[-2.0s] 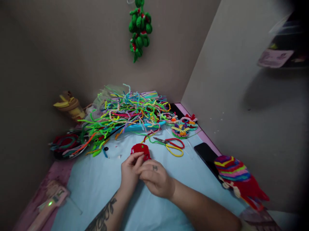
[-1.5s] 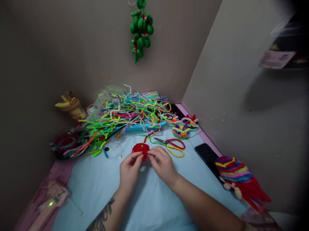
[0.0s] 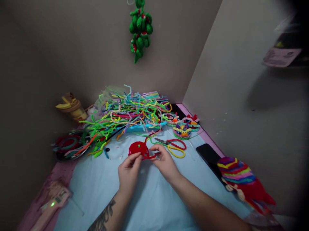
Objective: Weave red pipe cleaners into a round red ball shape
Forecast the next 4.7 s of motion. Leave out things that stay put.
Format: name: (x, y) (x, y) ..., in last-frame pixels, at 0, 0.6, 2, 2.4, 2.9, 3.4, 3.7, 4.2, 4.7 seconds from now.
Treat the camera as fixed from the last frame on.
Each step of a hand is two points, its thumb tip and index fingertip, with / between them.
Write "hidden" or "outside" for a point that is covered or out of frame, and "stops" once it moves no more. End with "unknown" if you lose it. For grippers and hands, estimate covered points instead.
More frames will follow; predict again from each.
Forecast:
red woven pipe cleaner ball: (139, 150) (140, 149) (140, 150) (142, 150) (148, 146) (147, 157) (147, 158) (142, 153) (145, 153)
left hand: (140, 157)/(140, 153) (142, 157)/(141, 155) (144, 162)/(147, 158) (146, 159)/(147, 156) (142, 157)/(140, 149) (151, 164)/(145, 148) (149, 162)/(145, 150) (145, 158)/(139, 146) (145, 158)/(141, 145)
right hand: (148, 157)/(149, 151) (156, 147)/(156, 150) (149, 154)/(152, 155) (149, 153)/(151, 155) (154, 148)/(155, 152) (152, 156)/(148, 156) (154, 157)/(149, 152) (150, 160)/(149, 154) (150, 157)/(152, 160)

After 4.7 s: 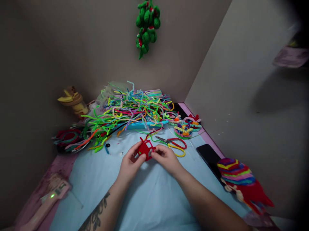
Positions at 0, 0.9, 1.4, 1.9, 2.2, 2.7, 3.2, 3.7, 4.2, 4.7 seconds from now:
red woven pipe cleaner ball: (145, 150) (148, 156) (148, 152) (143, 153) (144, 154) (147, 153) (153, 162) (153, 160) (144, 152) (147, 155)
left hand: (145, 155)/(142, 142) (150, 165)/(143, 143) (151, 160)/(146, 146) (148, 156)/(143, 145) (150, 159)/(145, 145) (145, 157)/(148, 154) (147, 160)/(153, 162) (145, 158)/(150, 157) (149, 158)/(143, 143) (152, 163)/(149, 146)
right hand: (150, 154)/(153, 157) (152, 153)/(152, 154) (153, 149)/(155, 153) (151, 156)/(150, 152) (151, 157)/(150, 159) (152, 155)/(148, 156) (152, 154)/(154, 153) (152, 152)/(156, 149) (150, 154)/(153, 155) (152, 151)/(152, 149)

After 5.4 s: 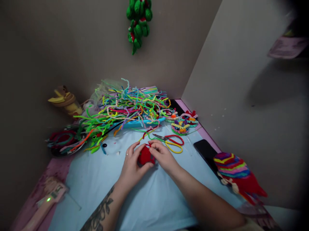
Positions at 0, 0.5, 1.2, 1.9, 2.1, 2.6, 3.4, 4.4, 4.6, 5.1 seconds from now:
red woven pipe cleaner ball: (146, 155) (146, 153) (143, 154) (143, 153) (142, 152) (142, 152) (147, 154) (141, 150) stops
left hand: (151, 163)/(145, 145) (150, 161)/(146, 144) (144, 158)/(143, 150) (144, 158)/(141, 150) (143, 156)/(140, 149) (144, 158)/(142, 151) (148, 161)/(146, 152) (142, 156)/(140, 149) (144, 157)/(141, 149) (143, 155)/(138, 145)
right hand: (151, 149)/(152, 153) (151, 151)/(150, 154) (149, 153)/(146, 146) (149, 151)/(145, 150) (153, 148)/(148, 147) (148, 151)/(146, 152) (148, 151)/(144, 156) (149, 153)/(146, 155) (152, 148)/(151, 151) (149, 152)/(147, 151)

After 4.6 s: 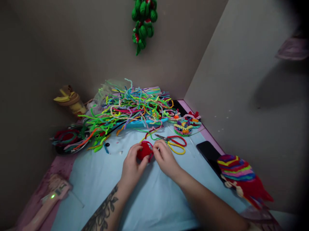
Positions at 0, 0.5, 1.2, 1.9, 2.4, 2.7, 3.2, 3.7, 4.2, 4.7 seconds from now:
left hand: (146, 157)/(144, 148) (146, 155)/(141, 145) (149, 160)/(145, 143) (152, 162)/(153, 151) (149, 158)/(147, 145) (150, 159)/(146, 145) (145, 154)/(141, 143) (146, 157)/(148, 155) (146, 159)/(148, 159) (151, 159)/(143, 143)
right hand: (155, 148)/(153, 151) (152, 152)/(150, 151) (152, 154)/(151, 153) (153, 153)/(152, 155) (151, 155)/(150, 153) (151, 156)/(149, 157) (152, 153)/(148, 152) (153, 155)/(151, 154) (152, 157)/(152, 157) (153, 151)/(157, 149)

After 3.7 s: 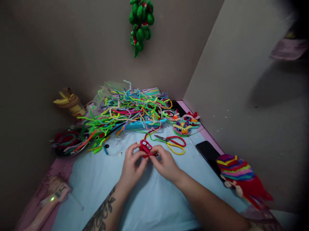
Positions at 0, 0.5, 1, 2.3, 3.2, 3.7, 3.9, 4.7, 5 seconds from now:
red woven pipe cleaner ball: (146, 150) (146, 153) (145, 153) (144, 155) (140, 163) (142, 165) stops
tangle of multicolored pipe cleaners: (127, 111) (127, 111) (127, 111) (127, 111) (127, 111) (130, 112) (129, 111) (125, 106) (124, 95)
left hand: (145, 158)/(147, 155) (146, 160)/(147, 160) (150, 159)/(142, 144) (146, 159)/(141, 144) (135, 156)/(136, 148) (135, 159)/(139, 152) stops
right hand: (152, 156)/(150, 154) (151, 158)/(151, 157) (152, 152)/(156, 150) (153, 154)/(147, 155) (147, 149)/(142, 147) (104, 127)/(102, 127) (105, 124)/(105, 123) (98, 103)/(100, 106) (103, 66)/(105, 74)

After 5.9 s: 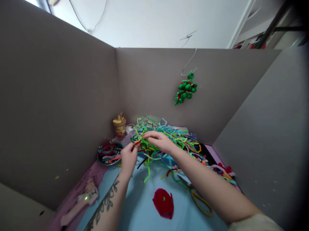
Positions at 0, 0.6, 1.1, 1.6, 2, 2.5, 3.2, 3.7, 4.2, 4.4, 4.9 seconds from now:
red woven pipe cleaner ball: (164, 203) (164, 203) (164, 203) (164, 203) (164, 203) (164, 203) (164, 203) (166, 203) (166, 177) (170, 155) (171, 145)
red pipe cleaner: (138, 142) (140, 139) (93, 129) (126, 145) (180, 174) outside outside outside (189, 173) (184, 168) (177, 159)
left hand: (138, 144)/(140, 145) (139, 144)/(139, 144) (71, 140)/(68, 144) (124, 158)/(123, 158) (170, 202)/(172, 203) outside outside (171, 211)/(166, 188) (171, 191)/(171, 165) (174, 167)/(174, 145) (170, 149)/(173, 142)
right hand: (148, 140)/(143, 140) (147, 149)/(146, 138) (156, 133)/(154, 130) (157, 144)/(157, 136) (172, 205)/(169, 204) outside (226, 222)/(222, 222) outside/(265, 227) (185, 173)/(183, 175) (183, 156)/(182, 159) (176, 147)/(174, 149)

